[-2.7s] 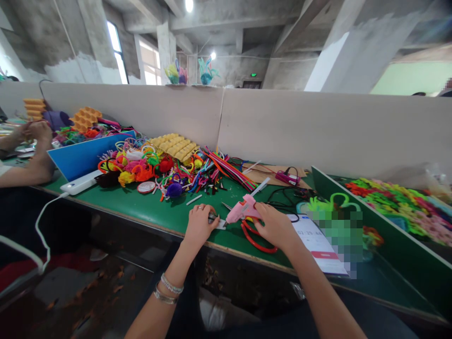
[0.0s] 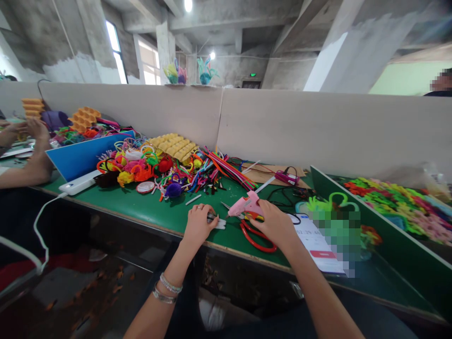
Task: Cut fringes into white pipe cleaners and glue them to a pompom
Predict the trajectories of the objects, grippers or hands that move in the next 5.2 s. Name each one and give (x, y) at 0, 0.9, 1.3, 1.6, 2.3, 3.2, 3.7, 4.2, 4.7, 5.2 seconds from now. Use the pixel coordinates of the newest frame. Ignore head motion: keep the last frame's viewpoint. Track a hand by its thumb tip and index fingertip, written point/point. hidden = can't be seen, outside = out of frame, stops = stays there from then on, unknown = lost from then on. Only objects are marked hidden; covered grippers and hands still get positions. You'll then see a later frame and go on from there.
pink hot glue gun: (246, 204) (240, 207) (242, 205) (243, 204) (246, 205) (248, 205) (253, 204) (266, 194) (265, 192) (273, 193)
left hand: (217, 217)/(214, 214) (217, 217)/(213, 214) (217, 217)/(214, 214) (217, 217)/(214, 215) (217, 218)/(214, 214) (218, 218)/(215, 214) (218, 218)/(215, 214) (217, 217)/(215, 214) (217, 214)/(215, 214) (224, 215)/(224, 212)
right hand: (251, 215)/(256, 207) (252, 216)/(249, 206) (254, 215)/(251, 205) (252, 213)/(253, 204) (253, 215)/(254, 205) (255, 214)/(256, 205) (254, 212)/(259, 202) (262, 203)/(272, 199) (260, 201)/(270, 198) (264, 202)/(274, 200)

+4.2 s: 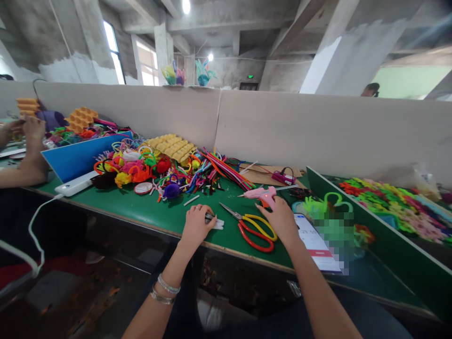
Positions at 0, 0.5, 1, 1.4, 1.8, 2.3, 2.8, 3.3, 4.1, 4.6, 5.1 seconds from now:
white pipe cleaner fringe piece: (218, 224) (217, 224) (218, 223) (214, 222) (213, 222) (215, 216) (229, 207) (235, 204) (234, 205) (243, 198) (241, 200)
purple pompom with loop: (172, 191) (172, 191) (172, 191) (172, 191) (172, 191) (172, 191) (172, 191) (173, 190) (172, 193) (204, 207) (211, 209)
left hand: (214, 217)/(212, 214) (214, 214)/(212, 214) (221, 215)/(221, 212) (211, 222)/(211, 216) (207, 233)/(211, 217) (208, 220)/(211, 218) (220, 213)/(221, 210) (179, 197)/(171, 184) (174, 198)/(167, 188) (199, 215)/(201, 198) (209, 218)/(212, 201)
right hand: (259, 203)/(268, 198) (257, 201)/(266, 198) (261, 202)/(270, 200) (261, 202)/(271, 202) (260, 202)/(266, 194) (257, 203)/(259, 197) (234, 218)/(226, 212) (240, 213)/(233, 211) (238, 215)/(233, 214) (247, 206)/(241, 204) (245, 206)/(240, 205)

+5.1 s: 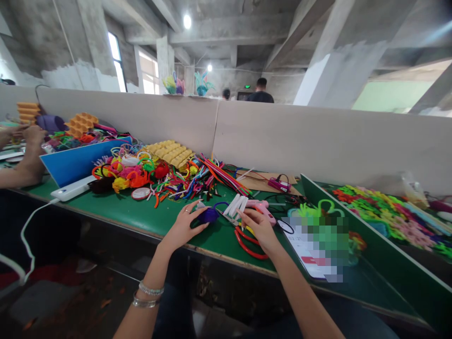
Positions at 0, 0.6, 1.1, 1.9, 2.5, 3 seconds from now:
left hand: (206, 224)/(209, 208) (201, 226)/(207, 206) (199, 223)/(204, 206) (196, 223)/(200, 211) (192, 219)/(198, 211) (187, 217)/(191, 209)

